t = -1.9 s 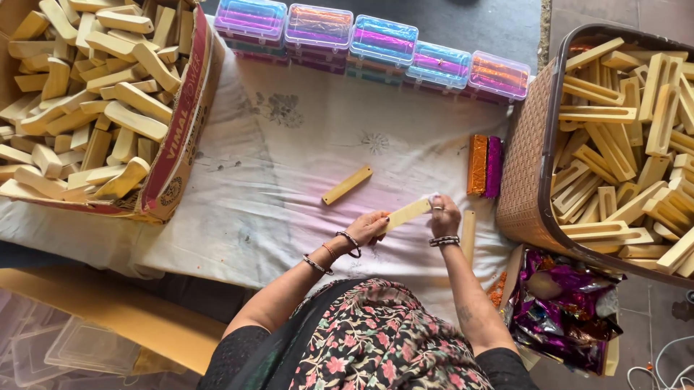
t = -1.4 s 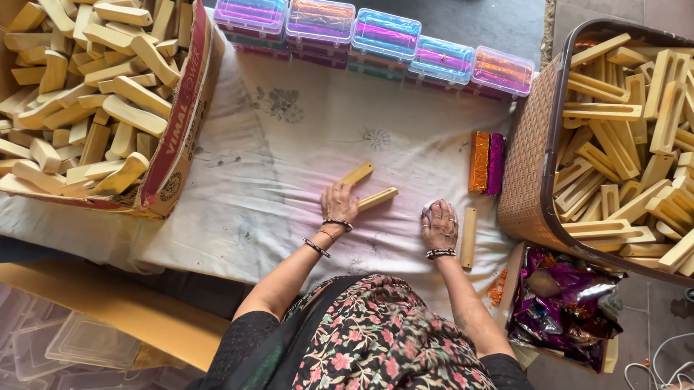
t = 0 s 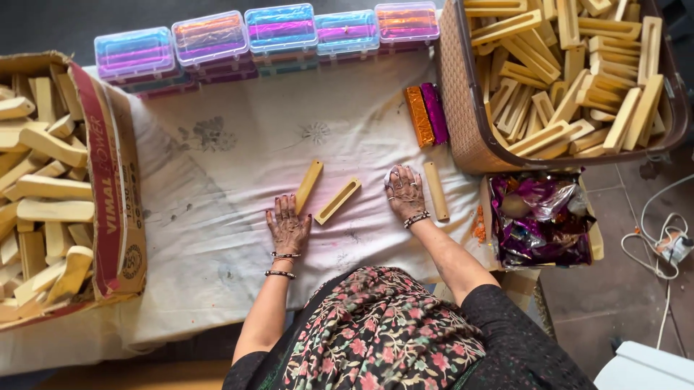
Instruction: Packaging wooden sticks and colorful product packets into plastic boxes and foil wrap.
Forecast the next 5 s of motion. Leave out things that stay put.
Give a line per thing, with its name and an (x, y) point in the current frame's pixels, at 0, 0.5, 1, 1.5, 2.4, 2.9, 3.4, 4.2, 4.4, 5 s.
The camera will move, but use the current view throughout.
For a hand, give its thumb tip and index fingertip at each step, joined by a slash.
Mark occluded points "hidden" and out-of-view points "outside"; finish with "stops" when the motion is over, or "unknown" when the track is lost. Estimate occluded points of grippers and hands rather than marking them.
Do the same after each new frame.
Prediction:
slotted wooden stick: hidden hidden hidden hidden hidden hidden hidden hidden (491, 112) (358, 175)
slotted wooden stick: hidden hidden hidden hidden hidden hidden hidden hidden (516, 154) (383, 176)
right hand: (388, 186)/(393, 171) (393, 215)/(398, 198) (392, 225)/(399, 209) (396, 233)/(403, 202) (601, 123)/(606, 110) (525, 116)/(511, 110) (517, 120)/(507, 118) (549, 99)/(530, 91) (506, 111)/(506, 105) (388, 183)/(376, 183)

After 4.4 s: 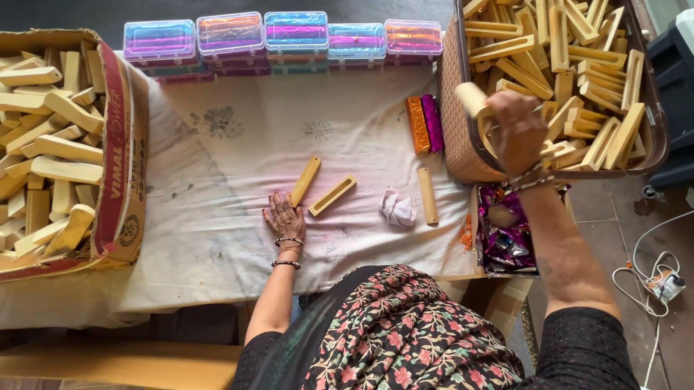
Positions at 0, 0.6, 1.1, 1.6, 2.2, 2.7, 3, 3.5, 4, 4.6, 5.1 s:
slotted wooden stick: (332, 195) (332, 195) (330, 195) (328, 197) (377, 207) (422, 171) (509, 113) hidden hidden hidden hidden
slotted wooden stick: (305, 181) (305, 181) (322, 184) (320, 188) (366, 192) (411, 154) (495, 96) hidden hidden hidden hidden
slotted wooden stick: (473, 101) (352, 164) stops
slotted wooden stick: (488, 130) (375, 159) (372, 172) stops
left hand: (300, 206)/(287, 191) (298, 205)/(286, 192) (315, 207)/(301, 189) (329, 212)/(311, 199) (363, 225)/(359, 201) (360, 215)/(362, 204) (318, 214)/(321, 209) (317, 210)/(320, 206) (319, 211)/(322, 206) (313, 212)/(316, 208) (320, 213)/(323, 209)
right hand: (488, 105)/(488, 98) (378, 175)/(366, 174) (386, 227)/(377, 208) (386, 228)/(377, 209) (366, 196)/(360, 197) (407, 179)/(408, 161) (497, 108)/(533, 86) (448, 233)/(449, 237) (453, 234)/(452, 237) (541, 356)/(516, 372) outside

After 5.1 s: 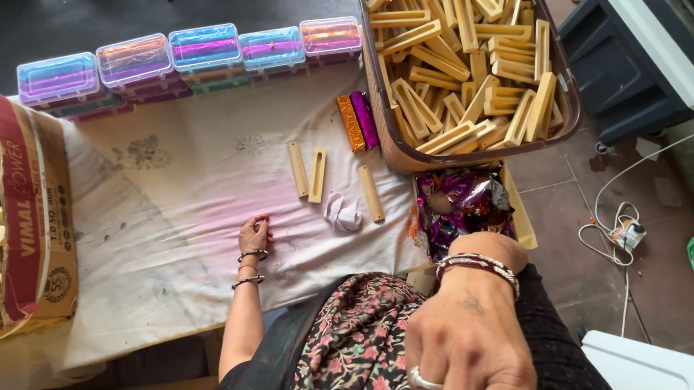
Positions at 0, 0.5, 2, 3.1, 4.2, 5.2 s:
crumpled white cloth: (343, 212) (343, 212) (281, 200) (280, 202) (313, 182) (335, 207)
slotted wooden stick: (317, 175) (317, 175) (299, 192) (284, 188) (256, 192) (230, 181)
left hand: (266, 221)/(269, 217) (276, 220)/(281, 215) (295, 209)/(298, 215) (287, 208)/(293, 213) (280, 209)/(289, 209) (273, 193)/(263, 182)
right hand: outside/(492, 365) (308, 202)/(309, 198) (261, 205)/(255, 200) (278, 190)/(275, 191) (291, 172)/(293, 173) (317, 214)/(322, 194)

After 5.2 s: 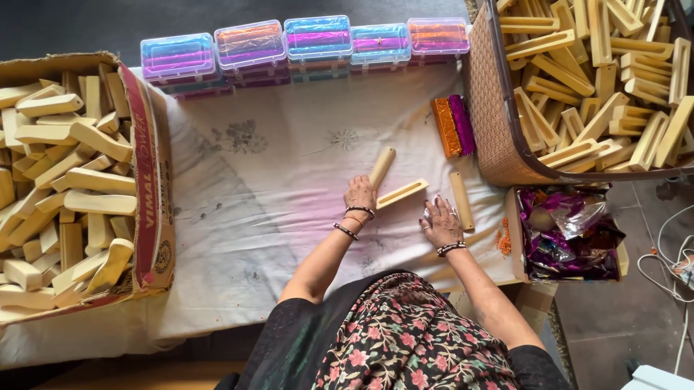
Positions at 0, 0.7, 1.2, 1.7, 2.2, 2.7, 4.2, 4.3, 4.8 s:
crumpled white cloth: (429, 211) (439, 216) (432, 192) (407, 193) (389, 200) (431, 187) (399, 200) (413, 190) (386, 203)
slotted wooden stick: (381, 169) (372, 188) (411, 214) (418, 186) (413, 195) (410, 185) (416, 182) (421, 184) (416, 190)
left hand: (375, 193)/(367, 181) (370, 201)/(365, 203) (404, 214)/(404, 224) (408, 212)/(401, 206) (395, 211)/(399, 207) (397, 206)/(400, 202) (401, 216)/(395, 200) (403, 218)/(399, 204) (394, 206)/(396, 212)
right hand: (421, 220)/(428, 200) (438, 216)/(434, 209) (425, 191)/(423, 193) (421, 179)/(402, 189) (393, 210)/(394, 199) (444, 171)/(430, 177) (407, 183)/(393, 194) (416, 174)/(409, 181) (386, 205)/(382, 201)

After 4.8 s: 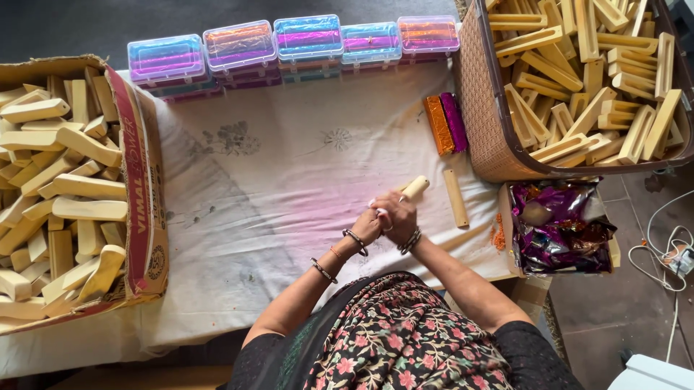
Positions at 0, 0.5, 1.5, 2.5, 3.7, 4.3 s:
crumpled white cloth: (378, 207) (428, 193) (393, 204) (440, 173) stops
slotted wooden stick: (408, 194) (369, 167) (368, 173) stops
slotted wooden stick: (391, 200) (391, 200) (416, 200) (406, 205) (404, 200) (405, 192)
left hand: (386, 210)/(389, 216) (365, 184)/(366, 182) (396, 209)/(397, 216) (391, 217)/(396, 214) (391, 209)/(397, 208) (385, 201)/(394, 202)
right hand: (378, 209)/(375, 206) (424, 187)/(428, 175) (393, 207)/(392, 201) (451, 164)/(442, 168) (436, 170)/(437, 170) (434, 168)/(432, 173)

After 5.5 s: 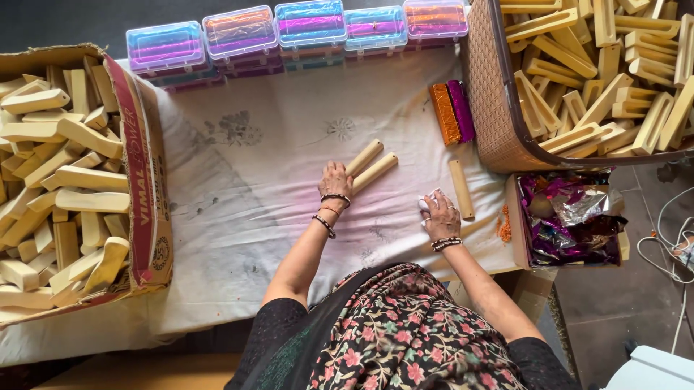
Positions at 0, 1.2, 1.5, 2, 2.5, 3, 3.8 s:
crumpled white cloth: (429, 200) (393, 192) (430, 183) (445, 205) stops
slotted wooden stick: (363, 158) (363, 158) (363, 158) (363, 158) (367, 185) (367, 184) (388, 201)
slotted wooden stick: (374, 171) (403, 174) (407, 205) (392, 203) (394, 210) (399, 192) hidden
left hand: (352, 177)/(342, 169) (388, 191)/(391, 194) (391, 211)/(395, 212) (380, 205)/(378, 201) (369, 203)/(364, 189) (370, 204)/(366, 200) (375, 215)/(376, 199)
right hand: (423, 214)/(425, 196) (392, 186)/(394, 179) (425, 177)/(424, 181) (396, 213)/(398, 191) (409, 223)/(411, 207) (399, 205)/(405, 197) (390, 204)/(415, 183)

